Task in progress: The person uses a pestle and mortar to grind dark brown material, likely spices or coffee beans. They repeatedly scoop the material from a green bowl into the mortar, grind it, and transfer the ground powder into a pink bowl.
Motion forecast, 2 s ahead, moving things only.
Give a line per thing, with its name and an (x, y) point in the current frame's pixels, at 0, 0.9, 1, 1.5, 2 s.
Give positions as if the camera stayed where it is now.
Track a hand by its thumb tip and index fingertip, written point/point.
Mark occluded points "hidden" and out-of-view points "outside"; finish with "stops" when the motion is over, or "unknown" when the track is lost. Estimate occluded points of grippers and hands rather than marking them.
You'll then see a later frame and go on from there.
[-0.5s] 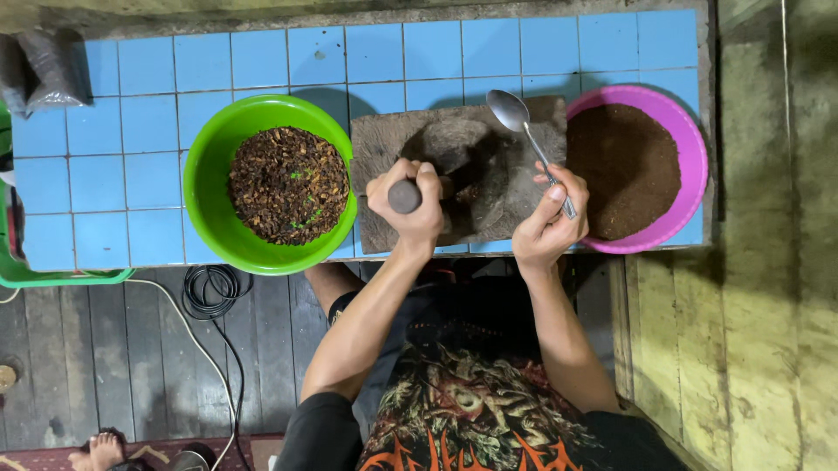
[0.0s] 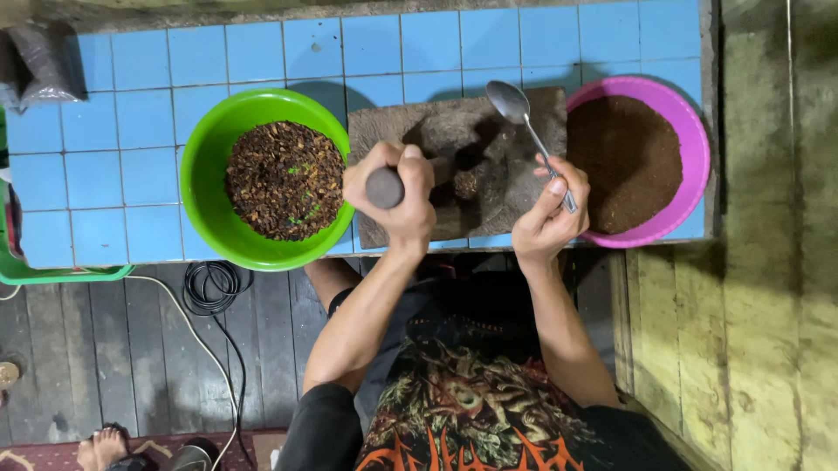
wooden pestle: (390, 186) (409, 188) (407, 189) (412, 191) (396, 194)
left hand: (414, 144)/(418, 185) (422, 155)/(429, 187) (425, 156)/(431, 188) (429, 157)/(429, 189) (422, 156)/(427, 194)

